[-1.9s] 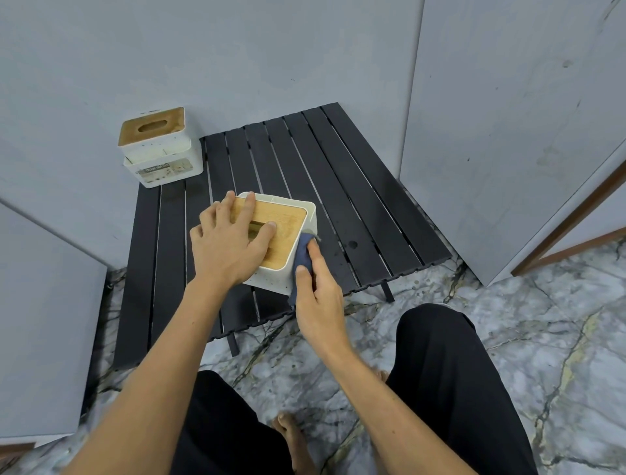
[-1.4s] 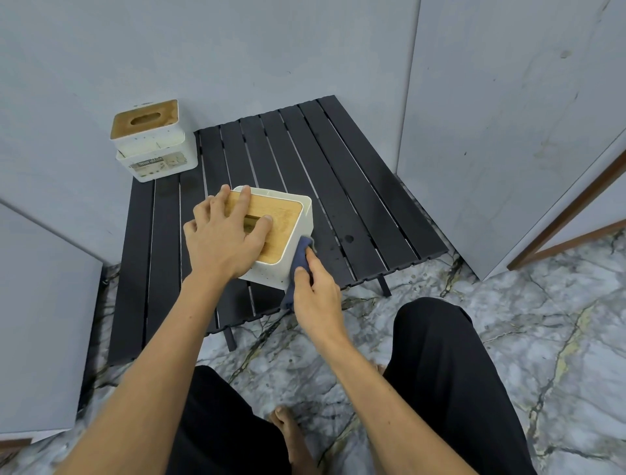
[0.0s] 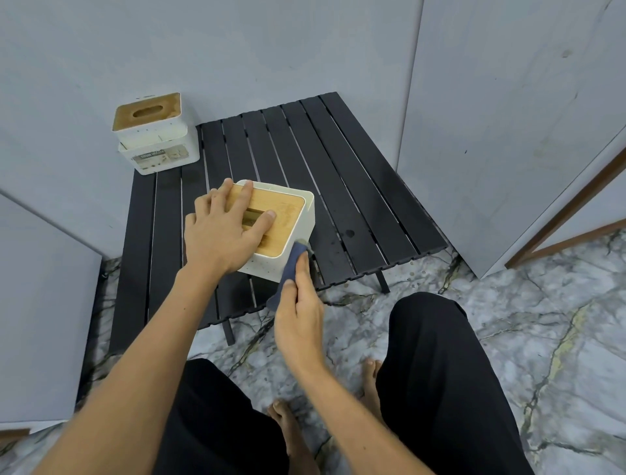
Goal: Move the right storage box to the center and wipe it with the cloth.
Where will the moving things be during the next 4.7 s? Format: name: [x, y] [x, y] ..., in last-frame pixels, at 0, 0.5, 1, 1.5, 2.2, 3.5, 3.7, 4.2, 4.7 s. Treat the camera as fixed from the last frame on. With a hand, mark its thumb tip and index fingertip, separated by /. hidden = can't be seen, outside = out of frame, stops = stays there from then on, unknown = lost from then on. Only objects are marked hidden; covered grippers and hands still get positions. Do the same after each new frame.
white storage box with wooden lid: [265, 230] [266, 230] [256, 223] [253, 227] [254, 233] [249, 228] stops
blue cloth: [292, 267] [296, 261] [298, 243] [304, 267] [307, 251] [301, 242] [299, 248] [292, 244] [284, 257]
left hand: [268, 212]/[248, 180] [268, 211]/[248, 180] [274, 215]/[266, 185] [274, 206]/[261, 184] [292, 215]/[303, 191] [285, 203]/[290, 180] [284, 205]/[285, 179] [280, 209]/[280, 181] [279, 209]/[283, 188]
right hand: [290, 280]/[302, 251] [296, 272]/[306, 245] [296, 249]/[304, 223] [313, 267]/[313, 240] [312, 254]/[319, 226] [294, 251]/[313, 217] [286, 262]/[310, 228] [289, 265]/[300, 223] [286, 275]/[293, 233]

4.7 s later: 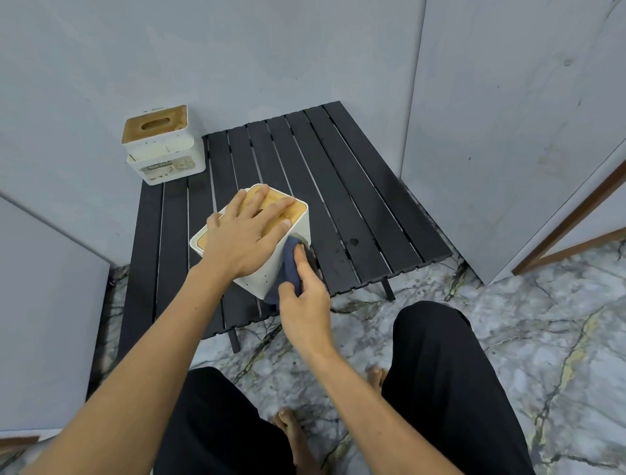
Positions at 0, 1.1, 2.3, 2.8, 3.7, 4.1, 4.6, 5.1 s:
blue cloth: [289, 266] [297, 265] [288, 260] [280, 282] [291, 260] [278, 290] [302, 267] [298, 258]
left hand: [284, 219]/[288, 198] [286, 220]/[289, 198] [274, 223]/[279, 201] [272, 223]/[278, 201] [272, 222]/[277, 201] [271, 220]/[275, 199] [267, 206]/[267, 187] [268, 213]/[274, 189]
right hand: [291, 284]/[297, 242] [298, 279]/[306, 241] [296, 274]/[293, 237] [282, 294]/[284, 255] [293, 269]/[295, 235] [282, 301]/[285, 261] [310, 275]/[308, 240] [301, 268]/[307, 232]

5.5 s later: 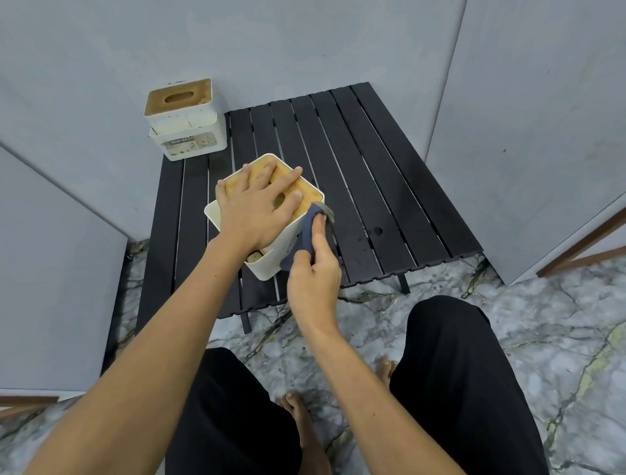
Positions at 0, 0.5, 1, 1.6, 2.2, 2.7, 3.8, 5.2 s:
blue cloth: [307, 233] [300, 247] [303, 253] [314, 260] [322, 245] [319, 245] [311, 239] [302, 262]
left hand: [294, 191]/[298, 168] [295, 192]/[299, 169] [295, 192]/[298, 169] [283, 188]/[288, 166] [282, 199]/[285, 177] [284, 196]/[284, 174] [294, 194]/[286, 172] [284, 198]/[272, 175]
right hand: [301, 253]/[315, 209] [302, 262]/[310, 223] [311, 260]/[313, 226] [323, 262]/[322, 230] [327, 252]/[331, 217] [320, 260]/[330, 220] [309, 260]/[321, 219] [312, 269]/[309, 233]

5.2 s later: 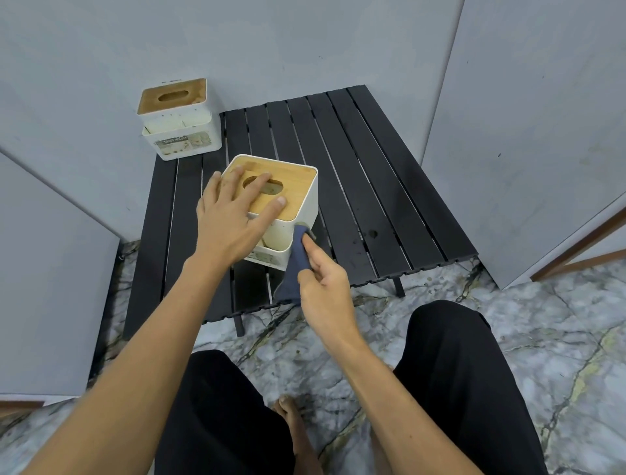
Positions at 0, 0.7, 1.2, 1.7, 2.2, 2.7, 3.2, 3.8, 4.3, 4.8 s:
blue cloth: [295, 264] [300, 256] [305, 253] [324, 259] [329, 246] [320, 238] [317, 238] [318, 234] [310, 245] [263, 266]
left hand: [278, 199]/[267, 175] [282, 196]/[262, 175] [286, 192]/[264, 173] [285, 193]/[255, 184] [287, 187]/[282, 167] [282, 176]/[274, 158] stops
right hand: [306, 271]/[303, 234] [309, 265]/[309, 229] [315, 262]/[317, 224] [326, 262]/[336, 236] [328, 250]/[341, 222] [317, 245]/[333, 217] [316, 248]/[330, 218] [317, 243]/[328, 213] [317, 249]/[328, 221] [268, 291]/[271, 253]

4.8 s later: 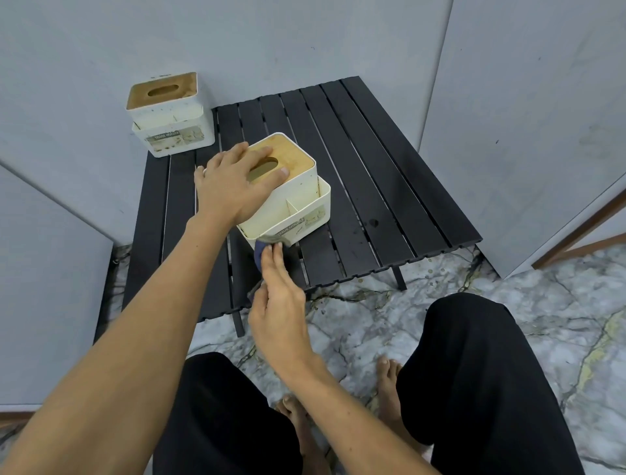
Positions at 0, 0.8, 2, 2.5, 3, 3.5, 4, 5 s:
blue cloth: [262, 259] [286, 249] [302, 200] [306, 196] [307, 193] [290, 203] [265, 222] [268, 229]
left hand: [282, 168]/[268, 149] [282, 168]/[268, 148] [281, 174]/[270, 154] [280, 174]/[267, 154] [280, 173]/[267, 154] [257, 151]/[257, 156] [250, 155]/[257, 154] [253, 160]/[259, 159]
right hand: [268, 285]/[269, 244] [301, 250]/[305, 223] [302, 197]/[303, 201] [295, 207]/[311, 202] [295, 205]/[312, 197] [293, 218]/[288, 189] [262, 253]/[271, 233] [269, 234]/[270, 244]

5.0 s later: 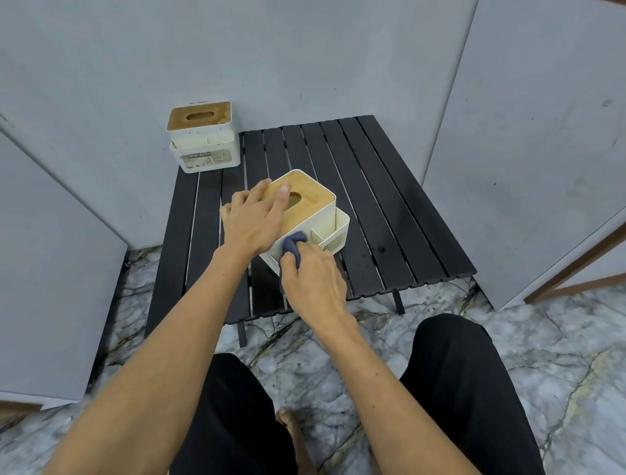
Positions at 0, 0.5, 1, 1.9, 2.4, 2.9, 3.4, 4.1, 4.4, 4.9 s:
white storage box with wooden lid: [295, 227] [295, 228] [297, 227] [303, 218] [313, 221] [314, 231] [315, 234] [300, 238] [276, 235] [267, 236]
blue cloth: [291, 249] [345, 212] [336, 229] [394, 231] [373, 216] [362, 219] [362, 231] [356, 243] [329, 250] [314, 250]
left hand: [283, 188]/[285, 186] [286, 191]/[290, 183] [298, 200]/[291, 185] [329, 202]/[307, 149] [314, 227]/[280, 164] [301, 236]/[283, 175] [334, 235]/[308, 170] [303, 236]/[283, 181] [264, 240]/[249, 184] [252, 283]/[257, 180]
right hand: [293, 253]/[291, 261] [351, 211]/[337, 207] [347, 231]/[334, 232] [410, 229]/[396, 229] [386, 214]/[372, 206] [374, 217]/[361, 207] [371, 226]/[360, 215] [363, 241]/[364, 239] [332, 250]/[332, 249] [320, 252]/[318, 251]

